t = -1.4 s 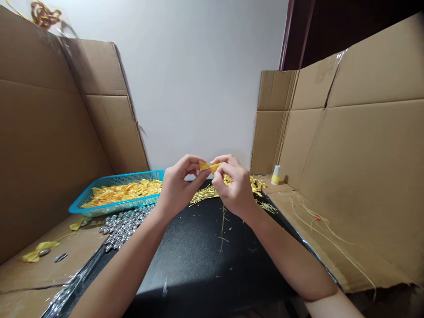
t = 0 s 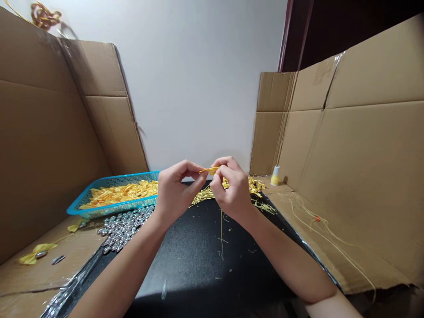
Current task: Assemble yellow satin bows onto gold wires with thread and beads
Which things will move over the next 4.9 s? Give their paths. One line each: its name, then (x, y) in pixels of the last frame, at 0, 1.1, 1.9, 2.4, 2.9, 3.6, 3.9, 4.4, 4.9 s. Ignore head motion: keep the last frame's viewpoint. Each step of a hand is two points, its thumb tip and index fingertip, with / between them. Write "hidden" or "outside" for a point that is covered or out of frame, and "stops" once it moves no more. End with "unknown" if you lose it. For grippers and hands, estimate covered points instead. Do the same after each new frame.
yellow satin bow: (209, 170) (213, 179) (211, 176) (212, 176) (211, 175) (212, 176) (213, 178) (208, 174) (213, 178)
needle with yellow thread: (221, 223) (221, 230) (220, 229) (221, 229) (220, 228) (221, 228) (222, 229) (209, 222) (210, 215)
left hand: (206, 173)/(203, 175) (210, 184)/(210, 187) (207, 178)/(206, 179) (207, 177)/(206, 177) (207, 177)/(206, 177) (207, 180)/(208, 181) (208, 181)/(207, 182) (201, 176)/(201, 178) (205, 180)/(208, 184)
right hand: (217, 178)/(221, 188) (219, 182)/(217, 193) (218, 182)/(215, 190) (217, 182)/(215, 188) (216, 181)/(214, 188) (218, 179)/(213, 184) (218, 180)/(213, 187) (208, 191)/(219, 188) (206, 190)/(216, 181)

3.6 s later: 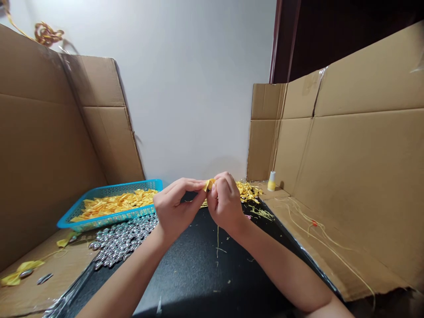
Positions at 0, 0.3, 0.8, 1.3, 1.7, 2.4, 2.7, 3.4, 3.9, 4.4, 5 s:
yellow satin bow: (209, 185) (210, 186) (204, 183) (209, 187) (210, 190) (207, 184) (206, 178) (203, 177) (205, 177) stops
needle with yellow thread: (218, 237) (219, 238) (206, 232) (206, 224) (208, 227) (210, 224) (209, 220) (212, 226) (221, 232) stops
left hand: (204, 188)/(204, 190) (204, 190)/(204, 191) (198, 185)/(198, 186) (201, 188)/(205, 192) (203, 191)/(203, 197) (204, 189)/(203, 188) (200, 182)/(199, 180) (198, 180)/(197, 180) (201, 181)/(197, 180) stops
right hand: (214, 187)/(209, 193) (215, 189)/(210, 196) (204, 200)/(215, 197) (203, 198)/(212, 189) (207, 192)/(214, 193) (210, 188)/(212, 187) (210, 182)/(209, 186) (208, 181)/(209, 191) (209, 185)/(212, 196) stops

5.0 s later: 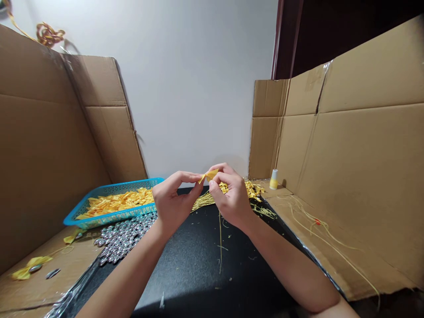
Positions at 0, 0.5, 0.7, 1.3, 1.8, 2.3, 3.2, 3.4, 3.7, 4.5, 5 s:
yellow satin bow: (208, 176) (210, 178) (210, 180) (214, 184) (215, 186) (209, 178) (210, 183) (212, 185) (222, 204) (201, 241) (201, 241)
needle with yellow thread: (221, 230) (219, 232) (216, 234) (216, 234) (216, 235) (216, 217) (216, 220) (215, 217) (243, 174) (212, 212) (216, 216)
left hand: (201, 182)/(199, 181) (205, 185)/(204, 187) (205, 186)/(203, 187) (203, 190)/(199, 199) (204, 191)/(201, 202) (203, 182)/(205, 187) (207, 182)/(208, 181) (208, 185)/(210, 186) (218, 201)/(224, 207) (183, 243)/(189, 234) (174, 222)/(173, 224)
right hand: (211, 184)/(215, 195) (213, 182)/(213, 193) (212, 184)/(211, 195) (213, 190)/(210, 195) (212, 191)/(209, 196) (216, 172)/(214, 172) (207, 178)/(209, 178) (207, 175)/(210, 175) (259, 145)/(260, 145) (208, 187)/(211, 184) (198, 194)/(200, 194)

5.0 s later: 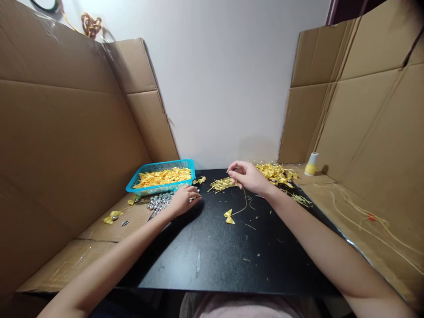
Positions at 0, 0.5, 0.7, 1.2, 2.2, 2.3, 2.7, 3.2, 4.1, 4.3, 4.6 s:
yellow satin bow: (229, 216) (229, 216) (229, 216) (229, 216) (237, 217) (244, 219) (243, 218) (246, 213) (243, 198) (245, 199) (249, 205)
needle with yellow thread: (244, 196) (233, 202) (234, 202) (234, 205) (236, 176) (239, 183) (243, 182) (248, 178) (258, 176) (270, 172) (276, 169)
silver bead: hidden (217, 180) (216, 179) (218, 180) (238, 216) hidden hidden hidden hidden hidden hidden
left hand: (204, 197)/(203, 199) (215, 180)/(219, 182) (215, 179)/(217, 180) (218, 182)/(217, 180) (237, 144)/(234, 145) (241, 149)/(238, 151) (241, 216)/(242, 203) (249, 218)/(249, 211) (242, 199)/(238, 197) (243, 198)/(239, 196) (250, 204)/(244, 201)
right hand: (227, 174)/(228, 174) (219, 184)/(223, 179) (219, 184)/(223, 179) (219, 184)/(223, 180) (239, 154)/(238, 152) (234, 158)/(234, 158) (238, 157)/(239, 158) (244, 151)/(244, 154) (267, 136)/(266, 136) (281, 126)/(278, 127) (285, 121)/(280, 128)

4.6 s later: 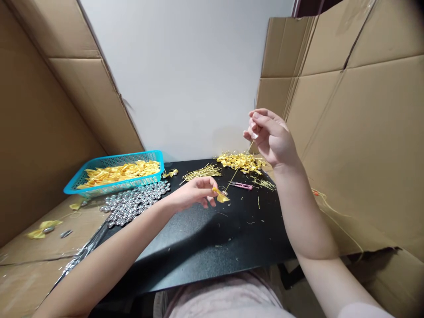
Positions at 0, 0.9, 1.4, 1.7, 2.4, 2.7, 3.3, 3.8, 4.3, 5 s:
yellow satin bow: (221, 195) (212, 165) (212, 181) (205, 161) (201, 155) stops
needle with yellow thread: (244, 158) (233, 153) (221, 169) (219, 170) (215, 178) (207, 181) (205, 182) (207, 180) (207, 178) (204, 186)
silver bead: hidden (220, 176) (220, 186) (218, 188) (213, 193) (201, 200) (200, 199) (206, 195) (206, 191) (205, 198)
left hand: (220, 194)/(215, 192) (210, 166)/(204, 166) (212, 179)/(215, 179) (206, 164)/(206, 159) (205, 160)/(203, 158) (205, 159)/(200, 161) (203, 160)/(195, 162) (204, 161)/(195, 164) (203, 160)/(195, 164) (197, 165)/(197, 170)
right hand: (251, 108)/(247, 115) (242, 120)/(242, 124) (214, 142)/(217, 144) (214, 147)/(217, 152) (212, 158)/(219, 168) (209, 155)/(217, 168) (209, 156)/(216, 169) (209, 157)/(216, 170) (208, 159)/(214, 171) (204, 161)/(195, 167)

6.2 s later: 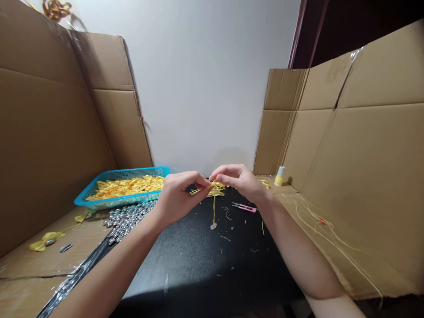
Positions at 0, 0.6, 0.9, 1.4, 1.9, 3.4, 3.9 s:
yellow satin bow: (216, 185) (227, 197) (224, 195) (232, 199) (238, 213) (245, 234) (245, 236)
needle with yellow thread: (214, 205) (225, 190) (224, 186) (226, 184) (232, 192) (239, 201) (241, 200)
silver bead: (213, 226) (220, 216) (222, 211) (241, 216) (244, 220) (245, 239) hidden
left hand: (211, 185)/(208, 190) (221, 195)/(222, 198) (224, 195)/(220, 196) (232, 201)/(235, 197) (238, 215)/(240, 212) (246, 239)/(246, 232) (246, 239)/(248, 234)
right hand: (216, 176)/(212, 180) (220, 163)/(222, 168) (220, 170)/(220, 168) (221, 168)/(222, 166) (226, 165)/(228, 163) (236, 169)/(237, 166) (239, 164)/(241, 163)

